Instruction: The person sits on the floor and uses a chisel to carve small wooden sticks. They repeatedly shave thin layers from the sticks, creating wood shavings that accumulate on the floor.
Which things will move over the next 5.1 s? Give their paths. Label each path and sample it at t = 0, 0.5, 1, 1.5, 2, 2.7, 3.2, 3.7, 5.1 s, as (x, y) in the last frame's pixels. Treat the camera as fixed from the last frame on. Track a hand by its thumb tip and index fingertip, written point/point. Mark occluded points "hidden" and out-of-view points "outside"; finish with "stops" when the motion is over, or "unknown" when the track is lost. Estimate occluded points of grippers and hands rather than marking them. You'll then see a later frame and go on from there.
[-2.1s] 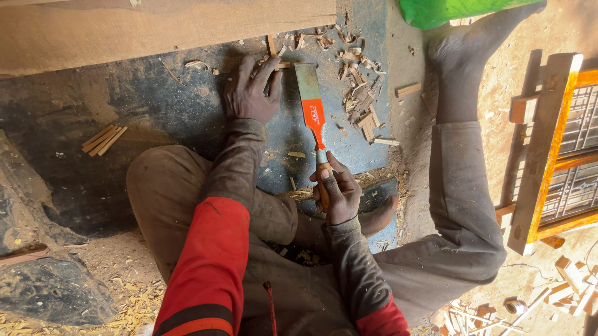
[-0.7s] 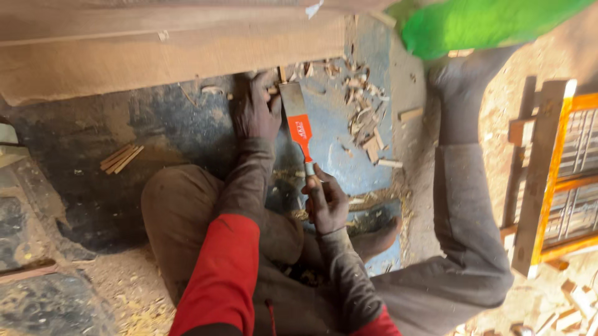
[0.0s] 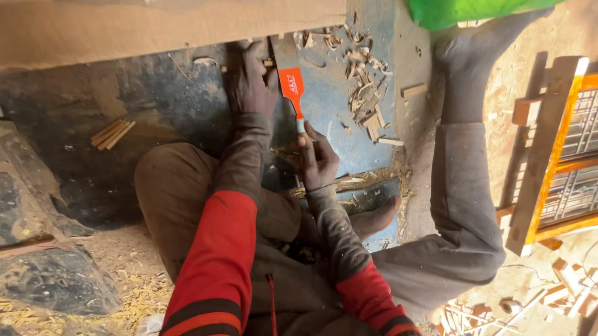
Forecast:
wide orange chisel with wooden handle: (297, 106) (303, 136) (323, 133) (332, 139) (316, 138) (305, 135) (304, 138) (293, 103) (301, 132)
small brown wooden stick: (281, 37) (278, 60) (276, 59) (276, 54) (280, 56) (281, 51) (284, 57) (276, 30) (281, 51)
left hand: (278, 81)/(260, 56) (277, 76)/(259, 54) (278, 71)/(267, 65) (275, 75)/(273, 72) (279, 74)/(265, 54) (274, 75)/(256, 45) stops
right hand: (306, 157)/(308, 141) (309, 159)/(313, 143) (336, 169)/(331, 151) (338, 175)/(339, 158) (324, 172)/(325, 156) (313, 168)/(315, 154) (306, 166)/(309, 151) (301, 150)/(305, 134) (307, 159)/(309, 146)

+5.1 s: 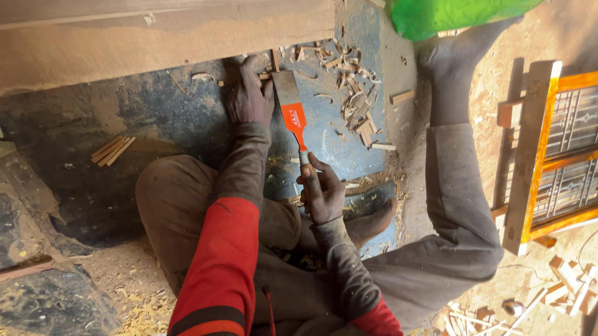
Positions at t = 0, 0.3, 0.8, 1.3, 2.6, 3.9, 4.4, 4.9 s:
wide orange chisel with wooden handle: (299, 138) (298, 136) (295, 109) (350, 186) (423, 209) (444, 234) (433, 225) (443, 219)
small brown wooden stick: (276, 61) (276, 61) (278, 73) (280, 87) (298, 84) hidden (367, 129) (291, 107)
thin pale wooden strip: (265, 77) (265, 77) (265, 77) (274, 89) hidden hidden hidden (301, 108)
left hand: (270, 80)/(249, 52) (269, 76)/(249, 49) (273, 87)/(253, 60) (252, 84)/(249, 76) (205, 225)/(152, 206) (347, 147)/(352, 141) (369, 130)/(374, 122) (283, 117)/(284, 102)
right hand: (305, 165)/(307, 151) (305, 155)/(307, 142) (306, 143)/(307, 129) (362, 219)/(357, 200) (412, 253)/(416, 227) (419, 251)/(412, 241) (402, 242)/(401, 233) (410, 235)/(408, 231)

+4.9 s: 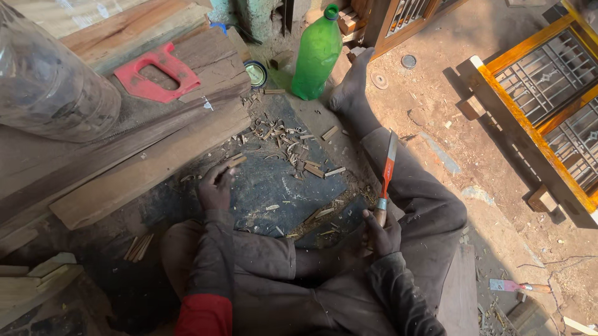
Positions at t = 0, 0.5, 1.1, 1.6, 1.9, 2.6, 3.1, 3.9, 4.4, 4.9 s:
wide orange chisel with wooden handle: (385, 188) (384, 174) (385, 168) (385, 168) (382, 169) (337, 179) (274, 177) (269, 182) stops
small brown wooden stick: (236, 162) (234, 144) (234, 147) (233, 144) (232, 144) (235, 146) stops
thin pale wooden strip: (233, 158) (236, 143) (238, 143) (237, 144) (236, 145) (227, 148) stops
left hand: (231, 171)/(228, 161) (237, 159)/(236, 155) (232, 165)/(229, 158) (230, 162)/(227, 157) (235, 159)/(226, 153) (242, 157)/(225, 153) stops
right hand: (366, 211)/(369, 210) (367, 200)/(370, 199) (369, 192)/(371, 192) (370, 193)/(371, 193) (368, 193)/(370, 193) (332, 214)/(342, 192) (288, 197)/(287, 184) (282, 201)/(283, 190) (278, 197)/(278, 186) (276, 194)/(275, 183)

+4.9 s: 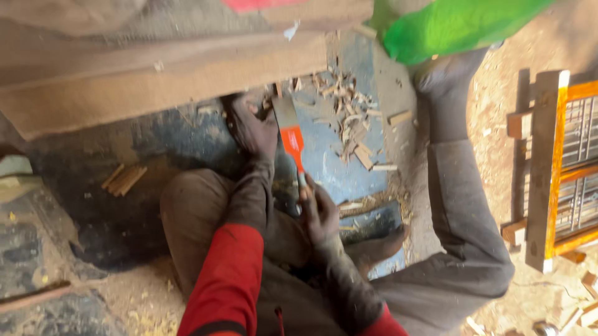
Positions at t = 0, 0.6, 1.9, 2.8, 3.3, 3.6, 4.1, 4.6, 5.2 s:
wide orange chisel with wooden handle: (298, 160) (297, 163) (301, 157) (328, 163) (323, 164) (320, 163) (318, 160) (308, 160) (305, 156)
left hand: (276, 102)/(252, 90) (275, 101)/(249, 92) (277, 103)/(248, 91) (279, 101)/(259, 89) (275, 102)/(267, 103) (279, 102)/(269, 93) (274, 105)/(265, 88) (275, 107)/(258, 88) (274, 106)/(254, 83)
right hand: (304, 183)/(305, 165) (301, 179)/(305, 163) (306, 185)/(309, 167) (341, 194)/(332, 173) (334, 199)/(332, 180) (331, 197)/(330, 178) (326, 192)/(328, 176) (319, 191)/(318, 176) (312, 187)/(314, 172)

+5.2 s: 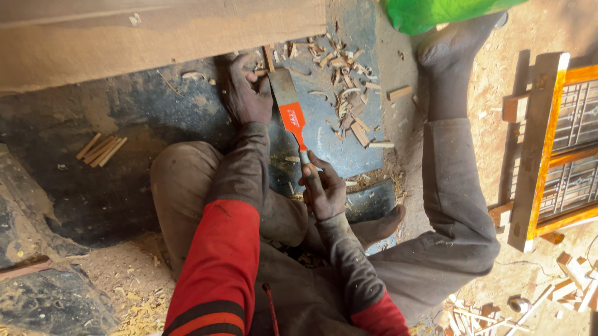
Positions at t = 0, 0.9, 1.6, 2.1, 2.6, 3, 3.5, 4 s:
wide orange chisel with wooden handle: (299, 137) (293, 135) (291, 113) (329, 142) (317, 143) stops
left hand: (267, 85)/(246, 59) (272, 79)/(245, 58) (267, 89)/(245, 68) (265, 81)/(257, 76) (269, 81)/(261, 84) (273, 82)/(264, 79) (270, 78)/(262, 75) (272, 80)/(261, 81)
right hand: (306, 170)/(308, 154) (303, 157)/(306, 141) (301, 158)/(302, 142) (337, 179)/(337, 161) (326, 178)/(326, 159) stops

